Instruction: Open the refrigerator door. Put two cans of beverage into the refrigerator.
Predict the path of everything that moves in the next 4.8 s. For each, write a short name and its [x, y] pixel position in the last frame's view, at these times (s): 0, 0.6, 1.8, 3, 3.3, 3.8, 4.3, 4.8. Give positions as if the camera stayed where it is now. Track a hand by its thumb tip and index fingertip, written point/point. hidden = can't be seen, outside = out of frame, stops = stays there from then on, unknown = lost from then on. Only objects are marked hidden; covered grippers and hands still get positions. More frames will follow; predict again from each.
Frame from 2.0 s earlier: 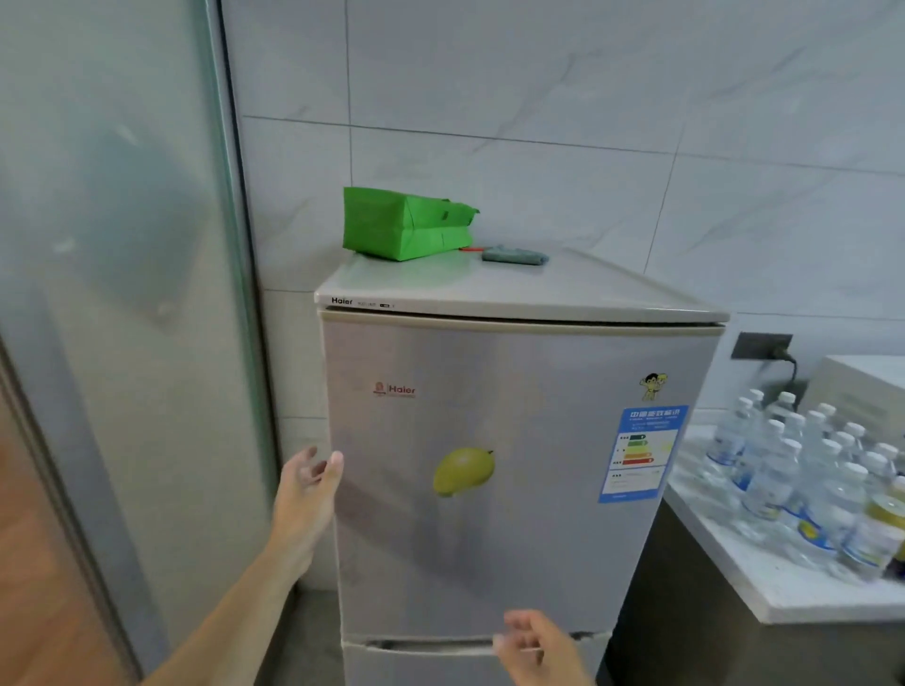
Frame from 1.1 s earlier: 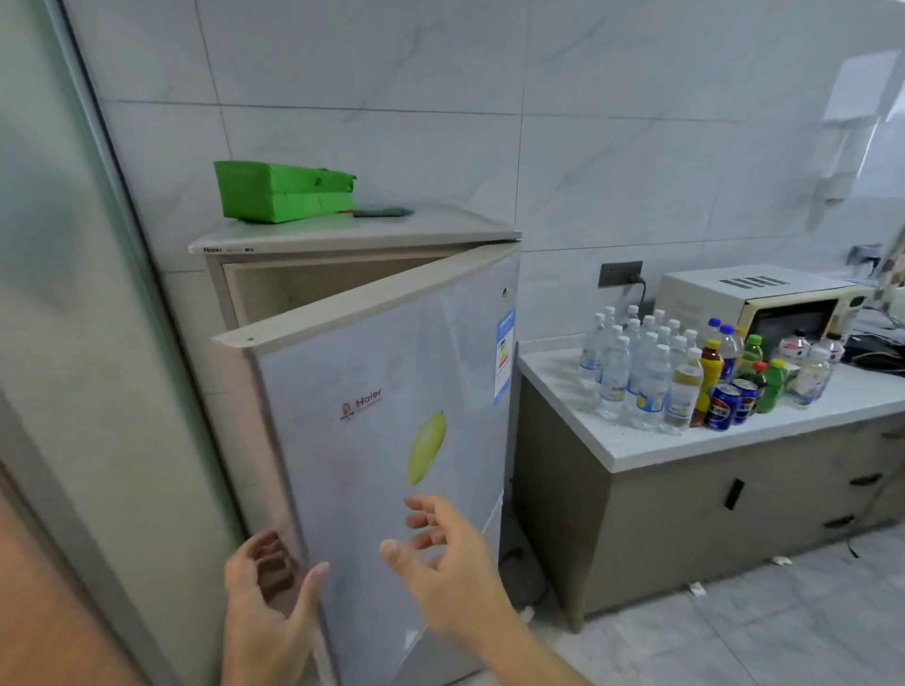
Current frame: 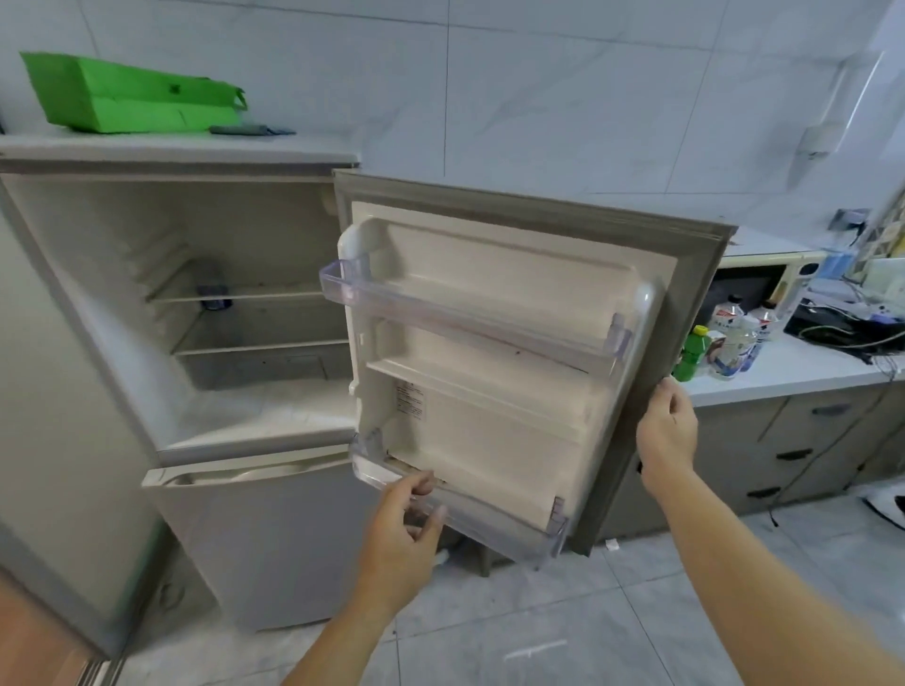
upper refrigerator door: [502, 368] [468, 325] [452, 391] stops
blue Pepsi can: [634, 371] [634, 371] [634, 371] [662, 393] [666, 468] outside outside [192, 485]
blue Pepsi can: [655, 366] [655, 366] [655, 366] [677, 381] [682, 439] [584, 582] [380, 592] [282, 442]
left hand: [440, 509]/[436, 476] [552, 456]/[551, 426] [669, 390]/[644, 362] [682, 400]/[652, 372] [685, 461]/[638, 450] outside/[501, 677] outside [195, 462]/[191, 462]
right hand: [668, 381]/[641, 376] [634, 318]/[635, 309] [683, 359]/[687, 351] [673, 396]/[673, 371] [678, 450]/[675, 421] [582, 545]/[556, 571] [365, 581]/[356, 592] [263, 439]/[273, 431]

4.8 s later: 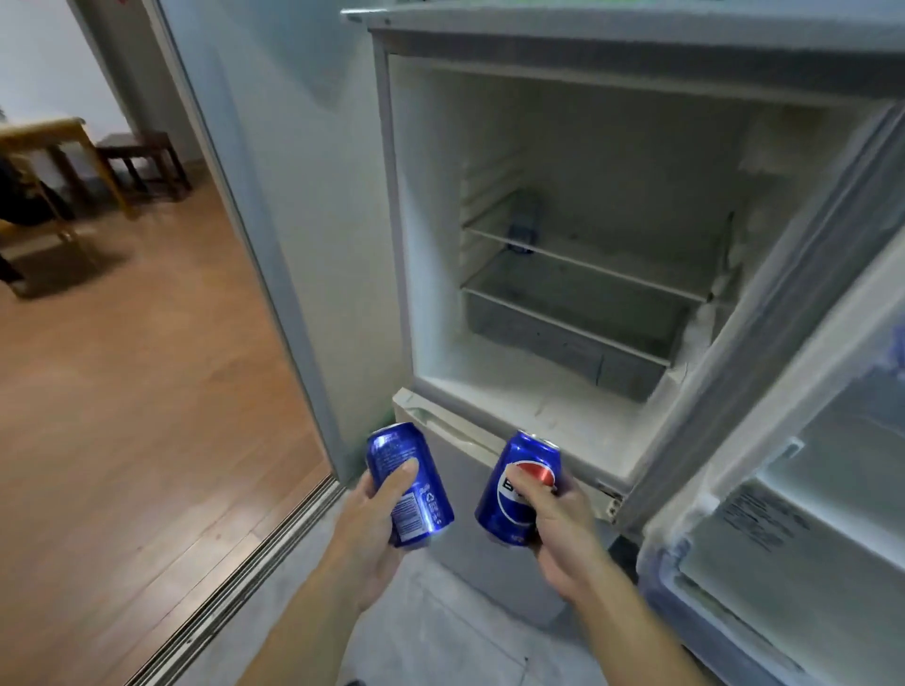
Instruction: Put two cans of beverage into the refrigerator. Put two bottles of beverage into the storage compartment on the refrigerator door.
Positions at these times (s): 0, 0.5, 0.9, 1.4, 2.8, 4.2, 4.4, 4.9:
blue Pepsi can: [409, 484] [398, 319] [403, 289] [414, 268] [488, 251] [489, 267] hidden hidden
blue Pepsi can: [519, 488] [508, 299] [507, 273] [505, 240] hidden hidden hidden hidden
left hand: [418, 473]/[420, 454] [417, 344]/[407, 318] [429, 319]/[415, 291] [444, 308]/[424, 273] [415, 310]/[420, 308] [469, 558]/[470, 560] [450, 656]/[454, 653] outside
right hand: [499, 477]/[515, 460] [483, 294]/[516, 286] [491, 269]/[513, 258] [499, 237]/[501, 234] [475, 266]/[506, 256] outside outside outside

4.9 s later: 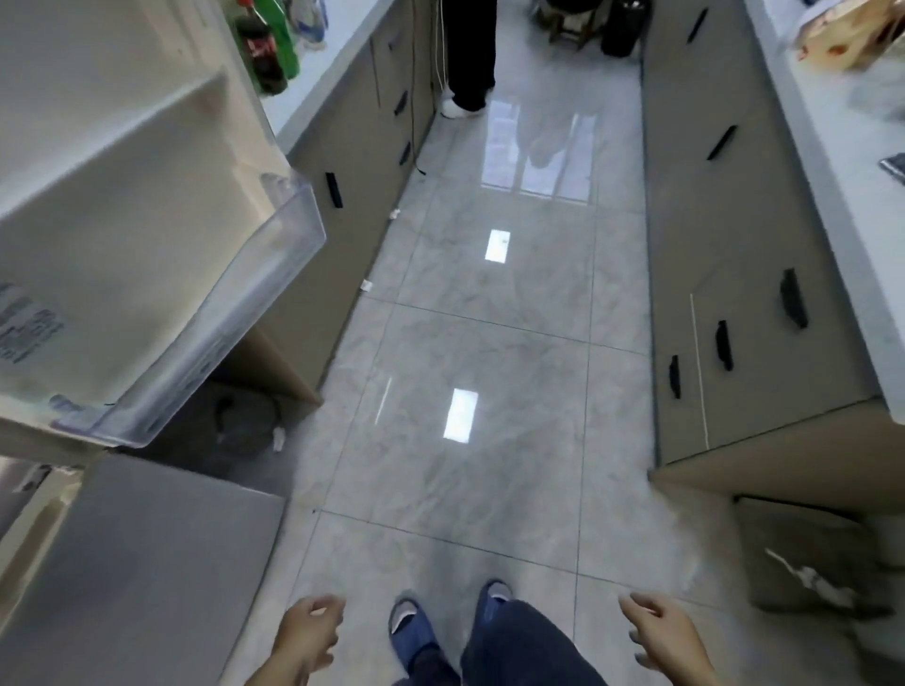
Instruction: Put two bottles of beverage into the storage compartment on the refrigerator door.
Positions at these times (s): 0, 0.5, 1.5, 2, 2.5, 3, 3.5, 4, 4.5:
small cola bottle with red cap: [260, 54] [260, 54] [260, 54] [260, 54] [260, 54] [255, 49] [257, 63] [261, 65] [347, 102]
small green soda bottle with yellow cap: [277, 37] [277, 37] [277, 37] [277, 37] [277, 37] [274, 32] [278, 45] [295, 51] [367, 80]
left hand: [342, 601]/[340, 611] [408, 441]/[408, 449] [404, 262]/[408, 268] [393, 210]/[398, 215] [351, 127]/[332, 135] [278, 36]/[235, 39] [278, 50]/[247, 46] [281, 43]/[251, 53] [357, 68]/[337, 95]
right hand: [617, 601]/[626, 604] [647, 535]/[650, 549] [560, 226]/[566, 233] [502, 170]/[511, 170] [370, 70]/[366, 69] outside [271, 20]/[261, 8] [294, 40]/[285, 18] [374, 67]/[360, 46]

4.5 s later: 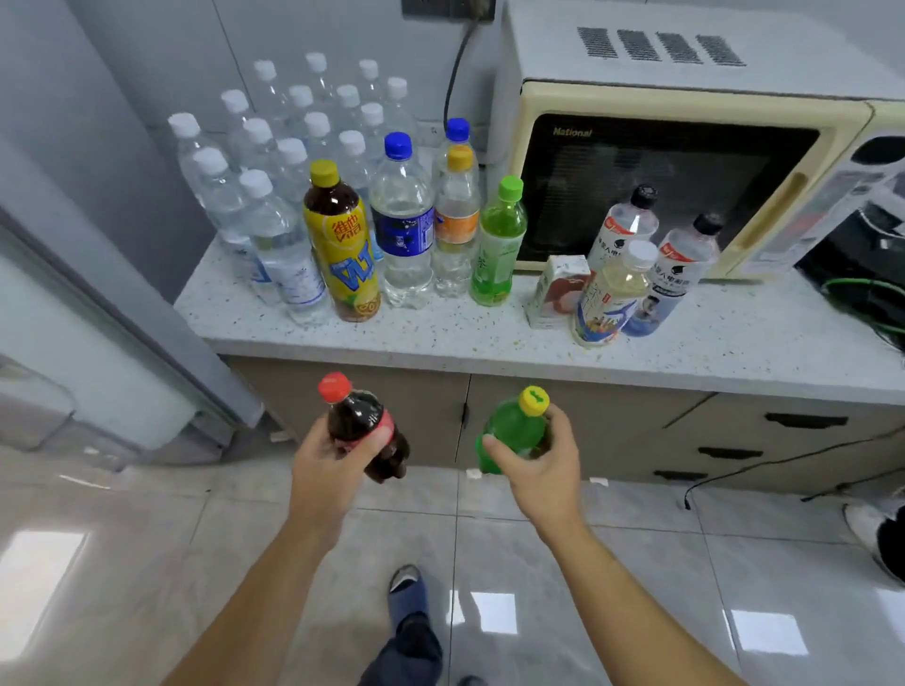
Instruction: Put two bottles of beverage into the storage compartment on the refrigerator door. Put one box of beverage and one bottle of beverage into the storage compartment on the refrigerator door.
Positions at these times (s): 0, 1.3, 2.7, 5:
small cola bottle with red cap: [365, 429] outside outside hidden
small green soda bottle with yellow cap: [513, 430] outside outside hidden
left hand: [386, 431]/[368, 412] outside outside unknown
right hand: [485, 443]/[522, 408] outside outside unknown

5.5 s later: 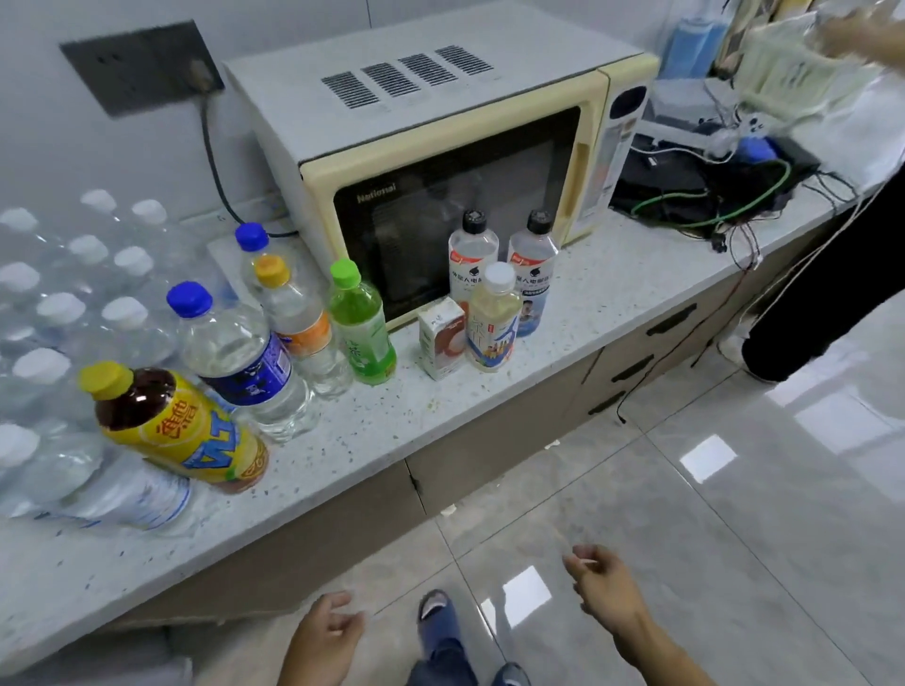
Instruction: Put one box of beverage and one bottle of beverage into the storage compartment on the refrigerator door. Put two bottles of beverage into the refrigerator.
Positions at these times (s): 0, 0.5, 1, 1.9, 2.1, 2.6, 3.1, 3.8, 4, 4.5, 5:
white and red drink carton: [443, 337] [443, 337] [437, 343] outside outside outside outside outside stops
pale tea bottle with white cap: [492, 318] [492, 318] [495, 318] [315, 568] outside outside outside outside outside stops
left hand: [360, 619]/[354, 604] [454, 360]/[415, 333] [454, 355]/[435, 337] outside/[203, 678] outside outside outside outside outside outside outside
right hand: [564, 560]/[569, 566] [481, 336]/[518, 306] [470, 331]/[503, 300] [294, 605]/[304, 566] outside unknown

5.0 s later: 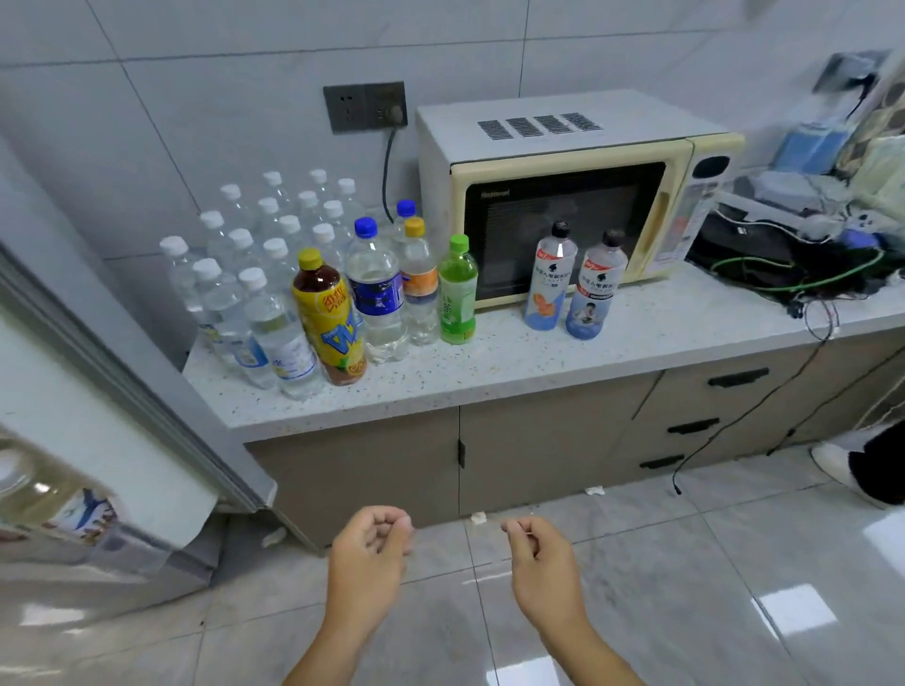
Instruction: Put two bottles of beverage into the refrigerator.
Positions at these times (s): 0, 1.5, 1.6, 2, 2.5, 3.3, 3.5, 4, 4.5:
black-capped drink bottle with grapefruit label: [550, 277] [547, 282] [542, 289] [501, 348] [330, 607] outside outside outside outside
black-capped drink bottle with dark blue label: [595, 286] [599, 290] [603, 296] [572, 328] [389, 489] outside outside outside outside
left hand: [402, 527]/[407, 528] [577, 280]/[550, 251] [573, 286]/[545, 259] [530, 318]/[500, 314] [275, 563]/[301, 555] unknown
right hand: [509, 525]/[508, 553] [580, 295]/[608, 265] [585, 301]/[611, 271] [562, 336]/[580, 310] [376, 505]/[372, 475] outside outside outside outside

